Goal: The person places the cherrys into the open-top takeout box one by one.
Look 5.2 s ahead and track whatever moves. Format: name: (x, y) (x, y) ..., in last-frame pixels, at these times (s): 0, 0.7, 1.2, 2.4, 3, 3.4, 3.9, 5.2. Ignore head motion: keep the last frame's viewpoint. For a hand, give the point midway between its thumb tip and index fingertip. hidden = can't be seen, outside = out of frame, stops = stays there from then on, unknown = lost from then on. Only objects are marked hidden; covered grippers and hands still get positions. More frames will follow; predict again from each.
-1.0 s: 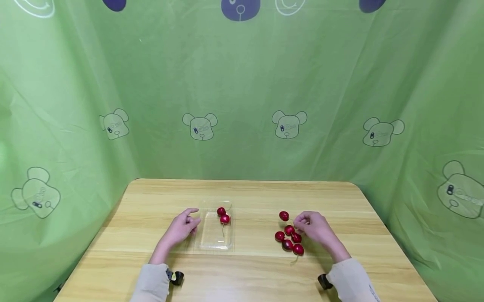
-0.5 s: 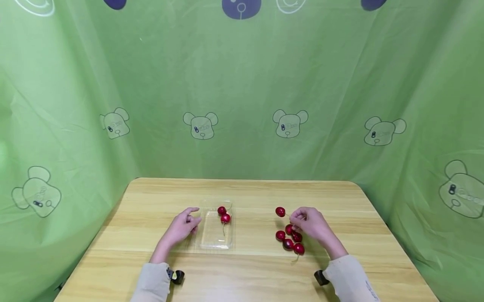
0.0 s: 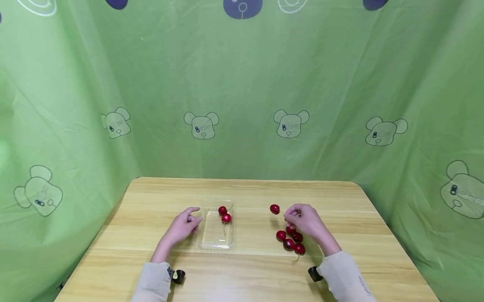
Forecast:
red cherry with stem: (275, 209) (265, 208) (258, 208) (238, 207) (226, 207) (222, 207) (219, 206) (215, 209)
right hand: (297, 216) (288, 213) (282, 211) (261, 210) (249, 208) (245, 208) (241, 207) (235, 207)

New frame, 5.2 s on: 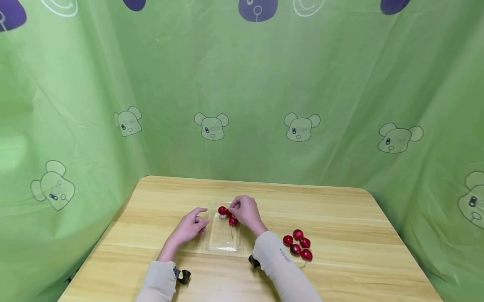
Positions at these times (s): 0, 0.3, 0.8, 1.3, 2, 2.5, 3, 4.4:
right hand: (242, 209) (241, 210) (240, 210) (240, 210) (247, 208) (262, 206) (288, 212) (319, 241)

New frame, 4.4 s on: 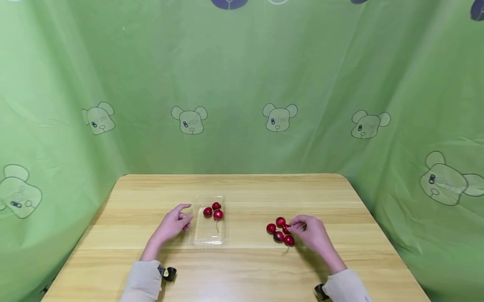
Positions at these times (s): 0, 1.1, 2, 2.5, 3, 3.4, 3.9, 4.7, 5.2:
right hand: (300, 227) (295, 226) (294, 228) (293, 222) (291, 224) (290, 225) (288, 222) (289, 216) (290, 212)

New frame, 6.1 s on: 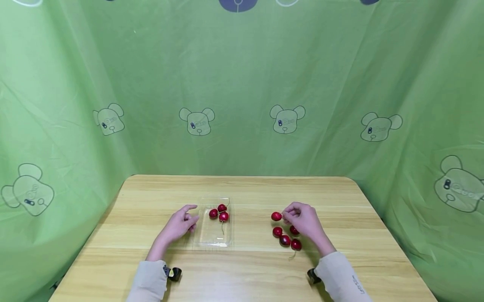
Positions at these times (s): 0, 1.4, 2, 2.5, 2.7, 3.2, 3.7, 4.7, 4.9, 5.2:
red cherry with stem: (276, 216) (269, 210) (264, 209) (256, 209) (253, 209) (247, 207) (241, 207) (233, 207) (230, 206) (226, 206)
right hand: (295, 213) (289, 208) (284, 207) (276, 207) (273, 206) (266, 205) (261, 204) (253, 204) (250, 204) (247, 204)

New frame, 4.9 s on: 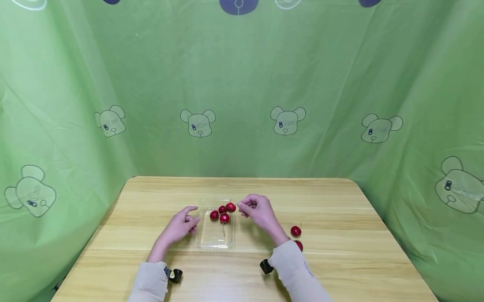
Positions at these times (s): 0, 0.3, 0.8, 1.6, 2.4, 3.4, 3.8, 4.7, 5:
red cherry with stem: (231, 207) (227, 207) (224, 208) (219, 210) (216, 211) (215, 216) (215, 216) (217, 219) (216, 221)
right hand: (251, 205) (248, 205) (245, 205) (239, 207) (236, 208) (233, 212) (234, 214) stops

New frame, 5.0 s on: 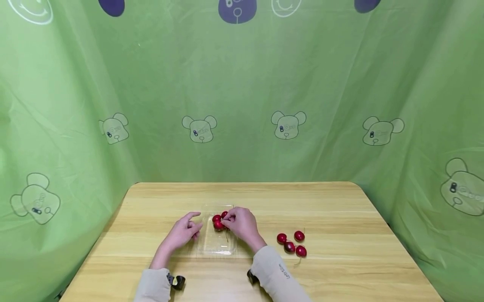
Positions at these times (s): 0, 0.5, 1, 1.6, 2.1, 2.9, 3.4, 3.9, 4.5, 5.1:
right hand: (235, 220) (235, 221) (235, 221) (235, 220) (244, 215) (300, 212) (313, 220) (314, 223) stops

